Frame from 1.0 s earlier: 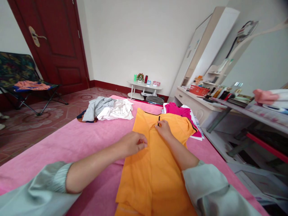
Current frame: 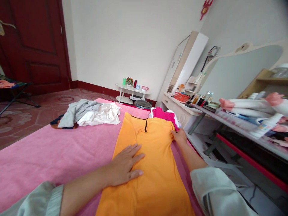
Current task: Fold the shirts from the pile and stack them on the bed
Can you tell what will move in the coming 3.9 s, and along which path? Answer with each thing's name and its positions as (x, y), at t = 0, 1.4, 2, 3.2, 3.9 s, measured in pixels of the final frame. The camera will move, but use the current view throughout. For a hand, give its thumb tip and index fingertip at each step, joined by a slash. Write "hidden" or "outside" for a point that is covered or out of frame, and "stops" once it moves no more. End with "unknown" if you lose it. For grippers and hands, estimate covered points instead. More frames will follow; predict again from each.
orange T-shirt with black trim: (146, 162) (143, 174) (143, 169) (136, 154) (136, 151)
left hand: (143, 175)/(145, 155) (140, 137)/(142, 128) (141, 135)/(144, 134) (135, 134)/(137, 129) (131, 131)/(132, 129)
right hand: (173, 131)/(176, 129) (180, 199)/(187, 197) (188, 196)/(190, 202) (151, 122)/(149, 120) (149, 119)/(147, 116)

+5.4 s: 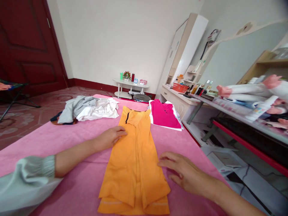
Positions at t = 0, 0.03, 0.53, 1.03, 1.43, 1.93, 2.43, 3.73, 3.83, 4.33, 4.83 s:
orange T-shirt with black trim: (135, 157) (134, 157) (134, 154) (134, 158) (135, 135) (135, 132) stops
left hand: (121, 137)/(129, 135) (118, 138)/(127, 137) (112, 180)/(122, 180) (114, 178)/(116, 185) (128, 118)/(125, 112) (122, 121)/(124, 116) (127, 123)/(127, 118) (141, 135)/(146, 129) (140, 130)/(143, 125) (134, 118)/(135, 115) (124, 119)/(126, 116)
right hand: (174, 175)/(160, 171) (172, 172)/(157, 167) (159, 174)/(149, 175) (158, 175)/(152, 183) (150, 121)/(151, 118) (151, 125)/(149, 119) (148, 127)/(148, 123) (146, 129)/(144, 126) (147, 130)/(144, 127) (138, 131)/(138, 123) (143, 120)/(146, 116)

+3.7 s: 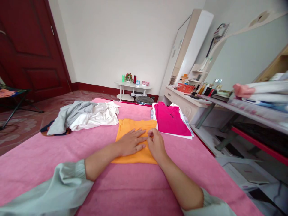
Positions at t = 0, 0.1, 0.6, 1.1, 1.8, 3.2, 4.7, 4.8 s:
left hand: (145, 147)/(150, 139) (143, 140)/(147, 133) (136, 125)/(138, 121) (125, 127)/(127, 123) (127, 151)/(125, 129) (129, 141)/(126, 131) (132, 146)/(138, 145) (129, 138)/(134, 136)
right hand: (150, 138)/(147, 135) (151, 139)/(148, 136) (141, 141)/(141, 131) (147, 127)/(149, 122) (144, 134)/(150, 126) (142, 140)/(142, 132) (129, 125)/(129, 124) (129, 119)/(128, 118)

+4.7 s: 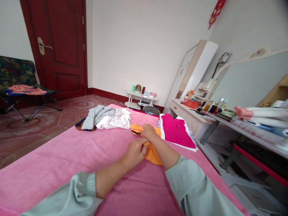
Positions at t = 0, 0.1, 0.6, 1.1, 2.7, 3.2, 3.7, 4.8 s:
orange T-shirt with black trim: (151, 147) (148, 142) (151, 145) (152, 144) (175, 131) (175, 130) (177, 131) (177, 131)
left hand: (146, 147)/(150, 146) (146, 138)/(149, 138) (137, 129)/(137, 130) (140, 147)/(139, 140) (146, 147)/(148, 152) (147, 149)/(147, 154) unknown
right hand: (141, 130)/(141, 129) (142, 125)/(141, 124) (162, 137)/(162, 137) (160, 145)/(165, 136) (182, 129)/(182, 130) (178, 132)/(180, 127) (156, 137)/(155, 135) (235, 132)/(236, 137)

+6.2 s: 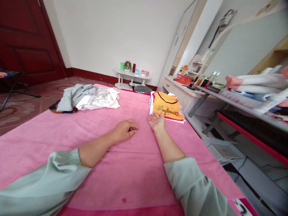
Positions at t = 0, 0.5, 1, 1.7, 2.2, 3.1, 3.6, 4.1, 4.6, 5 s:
white T-shirt with blue print: (100, 99) (100, 99) (100, 99) (100, 99) (100, 99) (120, 105) (118, 105) (133, 109) (145, 113) (132, 143)
left hand: (135, 131)/(139, 131) (135, 131)/(138, 130) (143, 144)/(144, 128) (101, 98)/(98, 90) (93, 98)/(93, 97) (125, 117)/(120, 104) (120, 105)/(119, 107) (142, 119)/(142, 122) (124, 98)/(127, 104) (128, 112)/(128, 108)

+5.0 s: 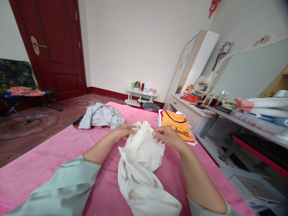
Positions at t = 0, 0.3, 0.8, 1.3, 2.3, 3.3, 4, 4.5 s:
white T-shirt with blue print: (142, 165) (141, 165) (142, 164) (143, 163) (148, 144) (142, 142) (147, 136) (149, 147)
left hand: (139, 131)/(138, 126) (139, 134)/(140, 128) (141, 127)/(140, 120) (142, 125)/(140, 119) (110, 112)/(112, 110) (124, 113)/(123, 112) unknown
right hand: (151, 133)/(152, 136) (140, 141)/(140, 136) (145, 138)/(143, 127) (144, 136)/(146, 129) (193, 126)/(194, 122) (164, 130)/(163, 131) (189, 119)/(191, 120) (157, 123)/(158, 125)

